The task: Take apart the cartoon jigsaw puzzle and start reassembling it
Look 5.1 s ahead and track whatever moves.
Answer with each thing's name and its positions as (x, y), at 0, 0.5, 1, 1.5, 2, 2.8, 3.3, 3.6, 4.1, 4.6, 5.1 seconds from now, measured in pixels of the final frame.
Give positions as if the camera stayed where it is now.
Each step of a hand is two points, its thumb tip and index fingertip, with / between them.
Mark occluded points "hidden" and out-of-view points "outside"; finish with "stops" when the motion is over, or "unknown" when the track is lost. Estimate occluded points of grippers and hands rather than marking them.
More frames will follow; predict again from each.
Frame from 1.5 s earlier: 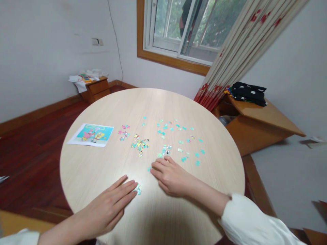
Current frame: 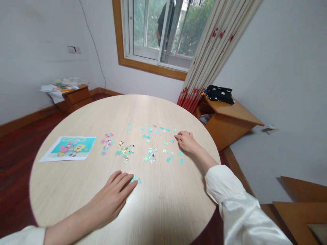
pale green puzzle piece: (176, 139) (150, 142) (130, 139) (136, 144) stops
turquoise puzzle piece: hidden hidden hidden hidden (172, 142) (133, 138) (141, 136) stops
multicolored puzzle piece: hidden hidden hidden hidden hidden hidden hidden (156, 127) (153, 128) (153, 130) (152, 145)
left hand: (121, 191)/(138, 184) (120, 194)/(135, 186) (98, 197)/(117, 185) (102, 195)/(120, 185) (112, 194)/(128, 186) stops
right hand: (180, 139)/(174, 138) (153, 144)/(152, 148) (130, 137)/(130, 141) (159, 125)/(153, 126) (180, 141)/(173, 142) (139, 139)/(137, 144) (150, 126)/(147, 128) (157, 128)/(155, 130) (156, 131)/(154, 133) (155, 135)/(153, 136) (158, 152)/(151, 150)

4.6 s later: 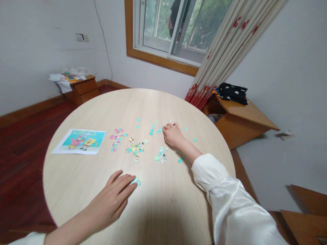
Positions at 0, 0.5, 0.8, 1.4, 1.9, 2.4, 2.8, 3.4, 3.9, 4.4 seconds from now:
turquoise puzzle piece: (139, 183) (139, 183) (139, 183) (139, 183) (139, 183) (139, 183) (140, 188) (175, 177) (171, 176) (168, 179)
multicolored puzzle piece: (163, 128) (163, 144) (162, 148) stops
turquoise patterned puzzle piece: hidden hidden hidden hidden hidden (134, 180) (134, 183) (152, 176) (157, 176) (161, 179)
left hand: (123, 192)/(139, 186) (124, 192)/(138, 187) (123, 191)/(138, 187) (124, 192)/(138, 187) (124, 192)/(139, 187) (120, 188)/(132, 184) (129, 186)/(135, 180) (148, 183)/(154, 179) (144, 185)/(153, 181) (154, 191)/(164, 185)
right hand: (166, 133)/(164, 134) (169, 152)/(162, 149) (175, 147)/(166, 144) (174, 159)/(172, 158) (171, 167)/(169, 160) (173, 177)/(166, 171) (143, 198)/(136, 189) (176, 184)/(170, 176) (178, 185)/(168, 177) (176, 190)/(166, 179)

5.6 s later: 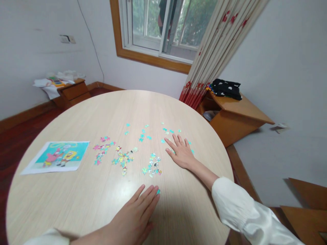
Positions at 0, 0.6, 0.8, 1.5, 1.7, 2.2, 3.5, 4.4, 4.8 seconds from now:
left hand: (144, 219)/(162, 197) (144, 215)/(163, 197) (144, 214)/(165, 195) (146, 217)/(162, 198) (147, 218)/(162, 198) (153, 219)/(162, 198) (143, 211)/(160, 194) (129, 184)/(132, 195) (121, 154)/(124, 159)
right hand: (166, 149)/(165, 139) (179, 136)/(179, 128) (179, 142)/(182, 133) (154, 129)/(157, 119) (143, 132)/(145, 123) (135, 132)/(136, 123) (167, 155)/(161, 141) (175, 160)/(172, 148) (159, 140)/(158, 131)

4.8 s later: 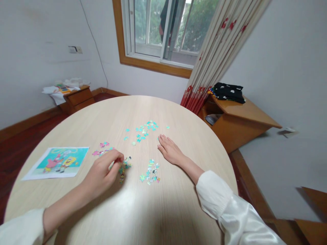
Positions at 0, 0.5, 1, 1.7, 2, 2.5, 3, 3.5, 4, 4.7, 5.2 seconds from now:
turquoise puzzle piece: hidden hidden hidden hidden (161, 141) (156, 202) (126, 179) stops
left hand: (117, 161)/(121, 166) (118, 139)/(125, 136) (121, 149)/(128, 144) (130, 135)/(132, 139) (114, 135)/(119, 134) (96, 179)/(104, 176) (97, 180)/(105, 179) (126, 141)/(126, 139) (142, 140)/(137, 130) (124, 125)/(129, 127) (130, 131)/(135, 129)
right hand: (158, 145)/(157, 136) (160, 149)/(159, 139) (175, 147)/(175, 135) (151, 140)/(145, 137) (164, 148)/(158, 143) (168, 220)/(152, 202) (133, 192)/(128, 176) (157, 131)/(153, 123) (152, 132)/(152, 125) (153, 127)/(151, 122) (154, 127)/(150, 124)

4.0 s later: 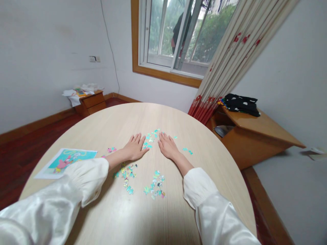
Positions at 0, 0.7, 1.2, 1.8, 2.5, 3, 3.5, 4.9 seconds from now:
turquoise puzzle piece: hidden hidden hidden hidden (142, 143) (142, 143) (133, 134) (133, 131)
left hand: (149, 148)/(144, 137) (132, 132)/(136, 133) (137, 138)/(142, 136) (135, 138)/(140, 140) (133, 140)/(139, 141) (130, 141)/(137, 139) (130, 141)/(134, 135) (136, 144)/(139, 146)
right hand: (159, 141)/(159, 133) (160, 135)/(158, 130) (161, 136)/(158, 132) (158, 141)/(151, 137) (153, 146)/(146, 144) (149, 139)/(140, 137) (154, 141)/(146, 139) (158, 137)/(153, 134)

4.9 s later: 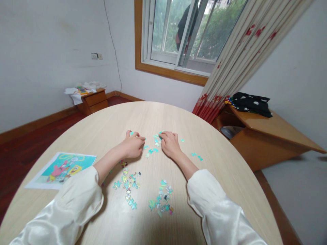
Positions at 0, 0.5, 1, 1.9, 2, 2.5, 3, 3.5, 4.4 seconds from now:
turquoise puzzle piece: (146, 147) (146, 147) (143, 141) stops
pale green puzzle piece: (148, 155) (148, 155) (148, 155) (148, 155) (148, 155) (148, 154) (145, 149) (143, 147) (156, 162)
left hand: (139, 148)/(142, 150) (137, 144)/(140, 148) (140, 149)/(143, 150) (142, 154)/(146, 154) (141, 152)/(145, 154) (141, 161)/(145, 158) (139, 156)/(143, 154) (134, 150)/(142, 147) (146, 168)/(151, 168)
right hand: (164, 139)/(157, 136) (160, 142)/(152, 138) (161, 142)/(153, 143) (167, 146)/(158, 141) (169, 145)/(161, 142) (164, 156)/(154, 149) (176, 146)/(171, 140) (176, 146)/(171, 138) (174, 145)/(168, 140)

